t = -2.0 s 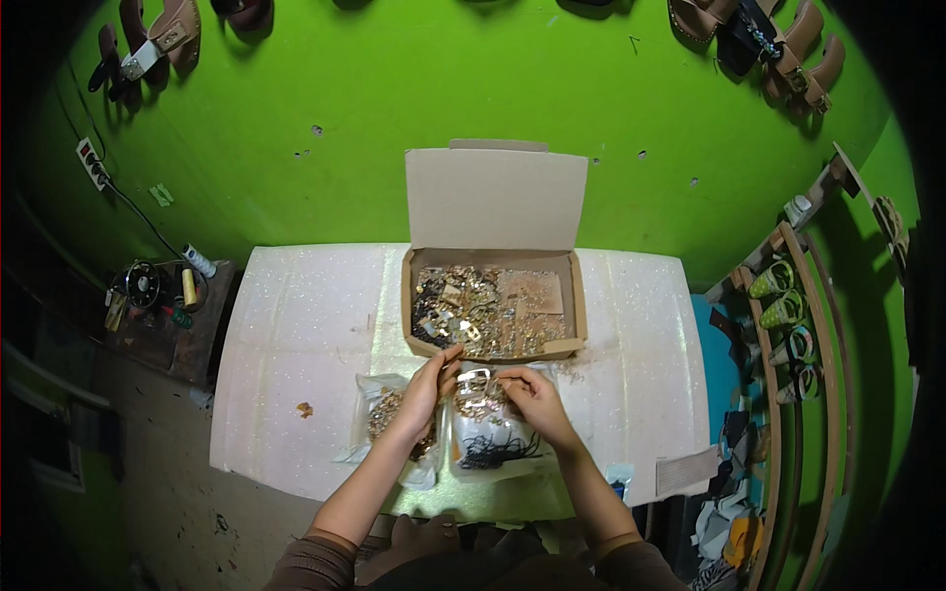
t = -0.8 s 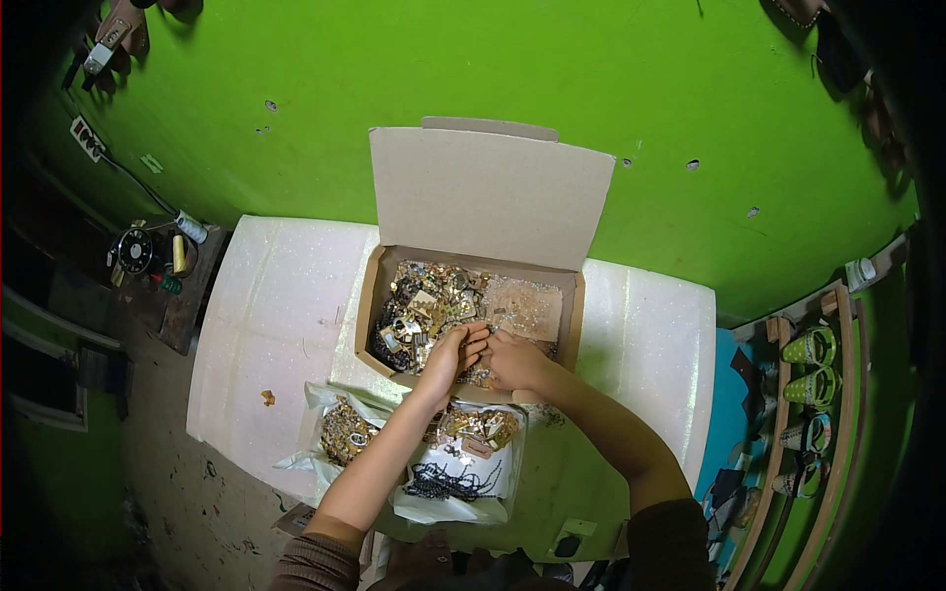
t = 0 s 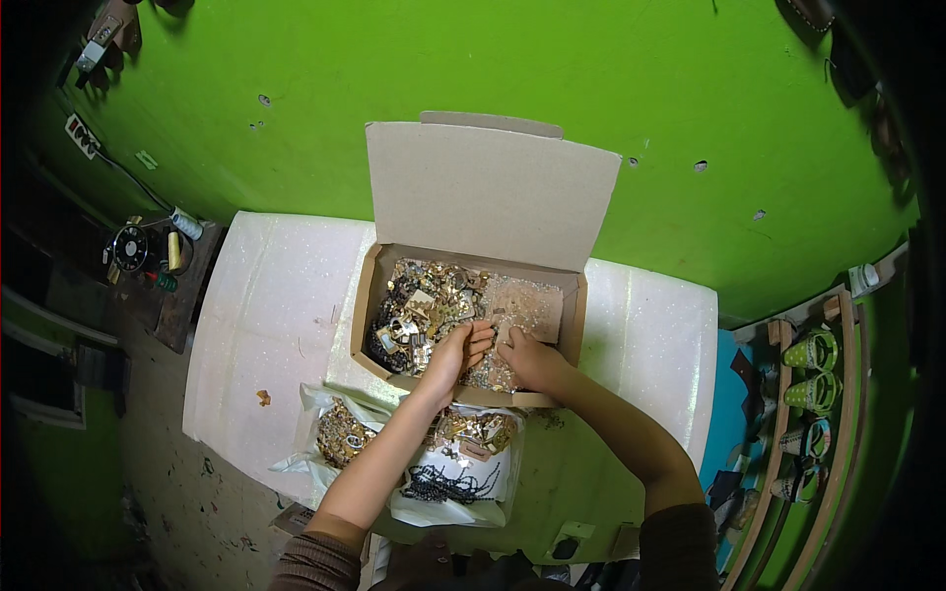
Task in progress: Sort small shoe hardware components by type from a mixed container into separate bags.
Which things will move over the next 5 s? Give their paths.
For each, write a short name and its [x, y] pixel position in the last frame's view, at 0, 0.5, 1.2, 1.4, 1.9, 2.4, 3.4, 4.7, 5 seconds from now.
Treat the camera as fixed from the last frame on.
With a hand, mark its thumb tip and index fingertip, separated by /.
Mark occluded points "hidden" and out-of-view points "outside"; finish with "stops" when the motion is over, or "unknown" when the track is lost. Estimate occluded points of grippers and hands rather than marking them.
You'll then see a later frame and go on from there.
handful of small gold hardware pieces: hidden hidden [462, 337] [458, 341] [456, 342] [449, 346] [453, 342] [441, 346] [443, 341]
left hand: [466, 325]/[490, 324] [472, 322]/[495, 324] [455, 313]/[480, 305] [452, 315]/[479, 308] [454, 315]/[482, 313] [450, 318]/[477, 320] [453, 316]/[479, 318] [440, 319]/[462, 314] [441, 314]/[463, 308]
right hand: [517, 377]/[507, 354] [514, 349]/[514, 336] [530, 341]/[524, 336] [522, 364]/[517, 353] [500, 377]/[527, 354] [522, 367]/[528, 347] [506, 343]/[515, 342] [503, 354]/[508, 351] [498, 335]/[502, 335]

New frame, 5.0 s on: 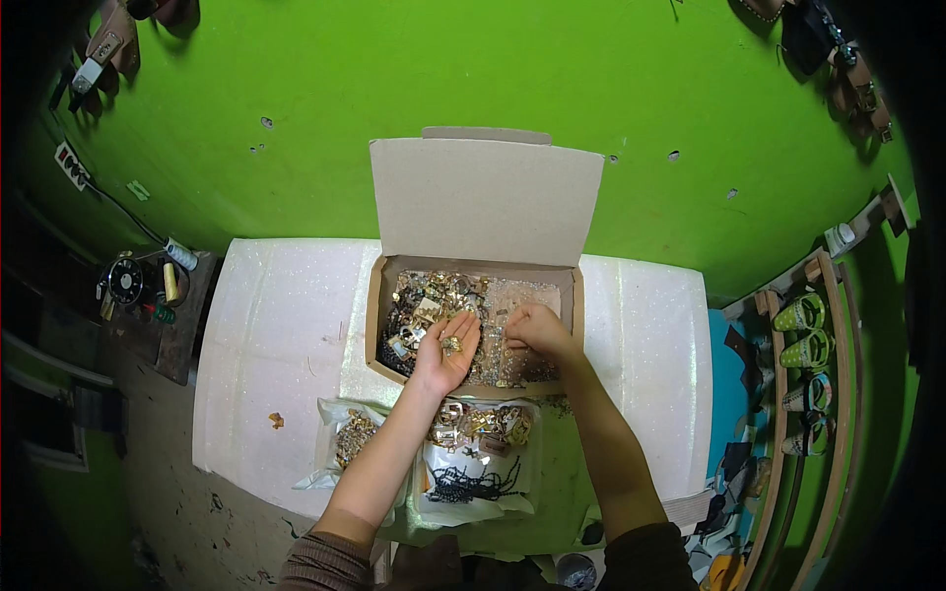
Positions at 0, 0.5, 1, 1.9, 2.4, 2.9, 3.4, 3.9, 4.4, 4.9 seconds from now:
handful of small gold hardware pieces: [451, 346] [442, 340] [437, 341] [438, 343] [429, 347] [433, 348] [433, 348] [433, 347] [440, 352] [446, 382]
left hand: [447, 319]/[467, 312] [433, 314]/[453, 306] [431, 316]/[450, 309] [425, 321]/[445, 310] [416, 323]/[435, 312] [419, 325]/[438, 314] [420, 327]/[440, 315] [420, 325]/[439, 313] [427, 329]/[447, 317] [436, 354]/[455, 351]
right hand: [503, 334]/[507, 334] [493, 361]/[486, 339] [489, 345]/[488, 339] [481, 379]/[478, 349] [489, 371]/[490, 356] [488, 360]/[490, 356] [486, 379]/[488, 364] [489, 364]/[485, 354] [487, 345]/[489, 339] [459, 378]/[448, 370]

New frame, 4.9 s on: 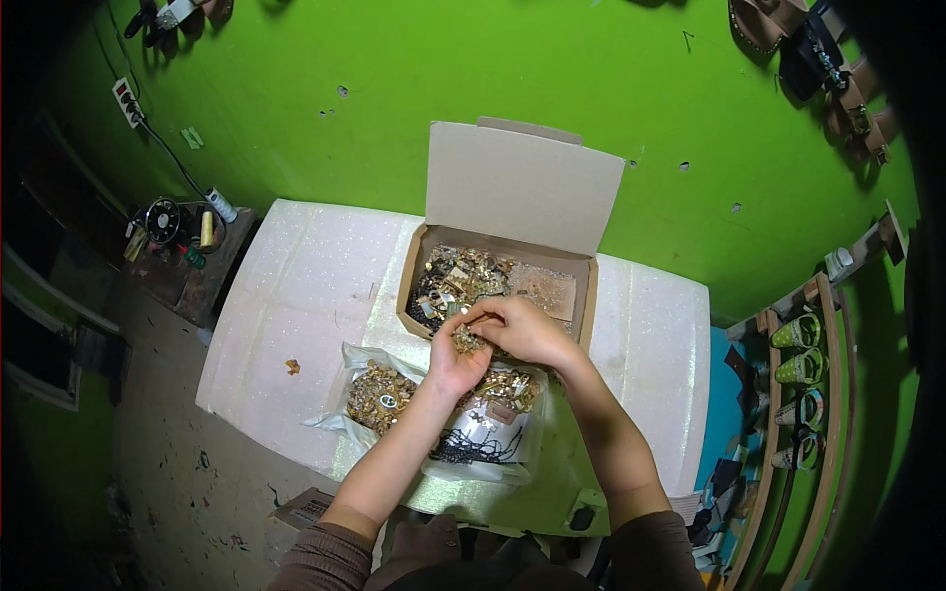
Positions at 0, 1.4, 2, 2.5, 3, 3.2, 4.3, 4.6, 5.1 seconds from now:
handful of small gold hardware pieces: [466, 340] [354, 399] [384, 404] [392, 417] [395, 400] [392, 400] [346, 387] [346, 381] [358, 384]
left hand: [460, 313]/[477, 313] [354, 379]/[372, 375] [384, 382]/[401, 383] [387, 394]/[404, 388] [391, 381]/[404, 374] [387, 380]/[400, 374] [348, 365]/[371, 362] [348, 360]/[371, 356] [354, 363]/[381, 357]
right hand: [482, 329]/[471, 322] [375, 392]/[384, 388] [423, 393]/[423, 387] [424, 408]/[423, 400] [482, 387]/[478, 381] [474, 365]/[470, 358] [364, 390]/[370, 382] [392, 394]/[400, 383] [347, 405]/[357, 398]

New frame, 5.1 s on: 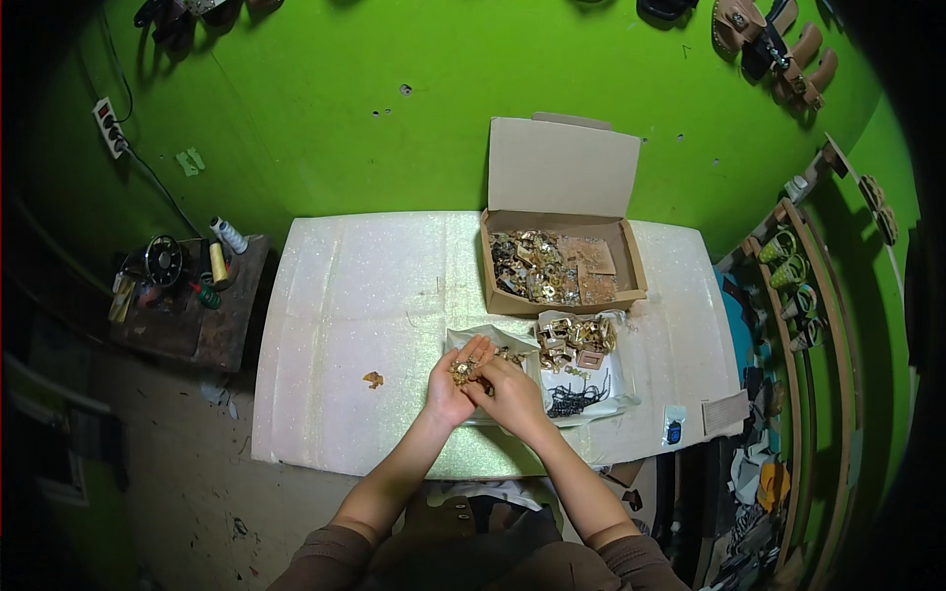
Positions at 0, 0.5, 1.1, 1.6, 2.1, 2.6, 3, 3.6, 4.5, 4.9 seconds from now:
right hand: [473, 388]/[479, 379] [485, 389]/[485, 379] [510, 366]/[509, 366] [485, 384]/[487, 376] [517, 363]/[516, 359] [488, 374]/[487, 367] [472, 381]/[476, 375] [488, 374]/[490, 368] [491, 370]/[492, 364] [506, 371]/[504, 367]

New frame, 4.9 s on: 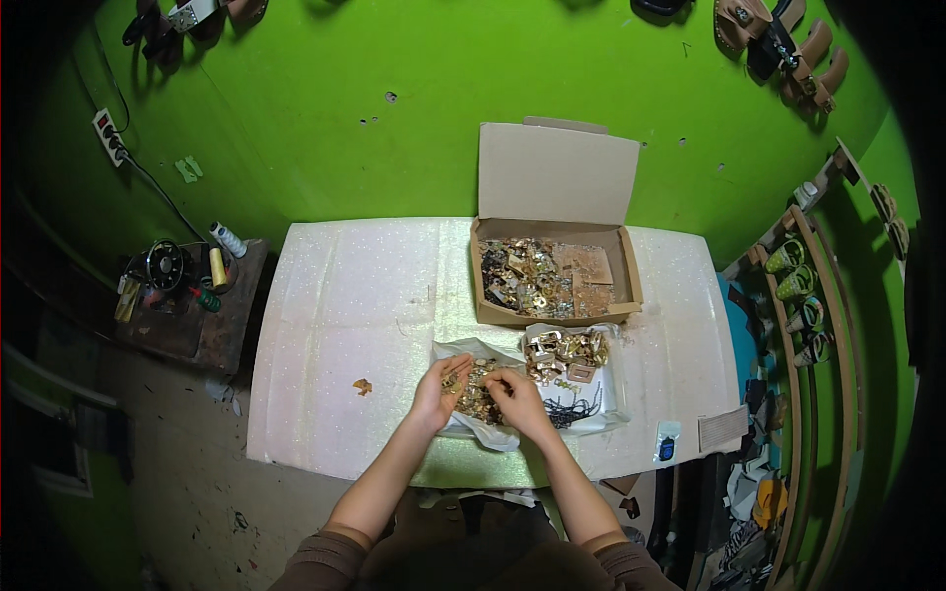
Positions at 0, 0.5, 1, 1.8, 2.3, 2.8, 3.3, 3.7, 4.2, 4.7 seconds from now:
left hand: [445, 360]/[465, 356] [439, 360]/[466, 358] [463, 364]/[480, 360] [526, 309]/[532, 301] [532, 277]/[540, 275] [526, 283]/[538, 280] [523, 286]/[535, 284] [526, 277]/[542, 269] [527, 275]/[538, 266] [515, 277]/[529, 267]
right hand: [491, 383]/[489, 378] [489, 389]/[484, 382] [492, 396]/[486, 389] [580, 306]/[573, 299] [550, 318]/[543, 300] [545, 328]/[543, 324] [545, 319]/[548, 313] [548, 285]/[547, 280] [575, 279]/[566, 275] [557, 328]/[550, 314]

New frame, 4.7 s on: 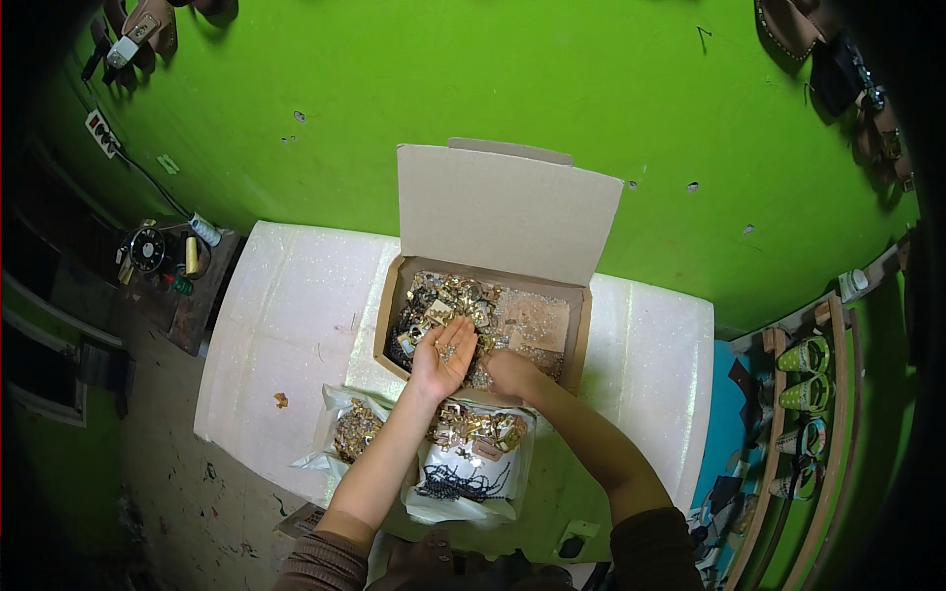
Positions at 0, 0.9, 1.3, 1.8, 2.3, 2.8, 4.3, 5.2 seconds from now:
handful of small gold hardware pieces: [445, 352] [444, 354] [465, 349] [448, 348] [450, 349] [458, 351] [443, 388] [359, 426]
left hand: [441, 327]/[459, 318] [439, 330]/[457, 322] [451, 328]/[471, 321] [434, 326]/[449, 316] [435, 328]/[450, 319] [444, 329]/[462, 320] [432, 364]/[453, 354] [348, 402]/[375, 406]
right hand: [493, 384]/[490, 366] [490, 367]/[488, 354] [481, 345]/[473, 330] [495, 378]/[495, 375] [487, 386]/[485, 383] [504, 352]/[501, 347] [458, 386]/[459, 376] [386, 420]/[379, 416]

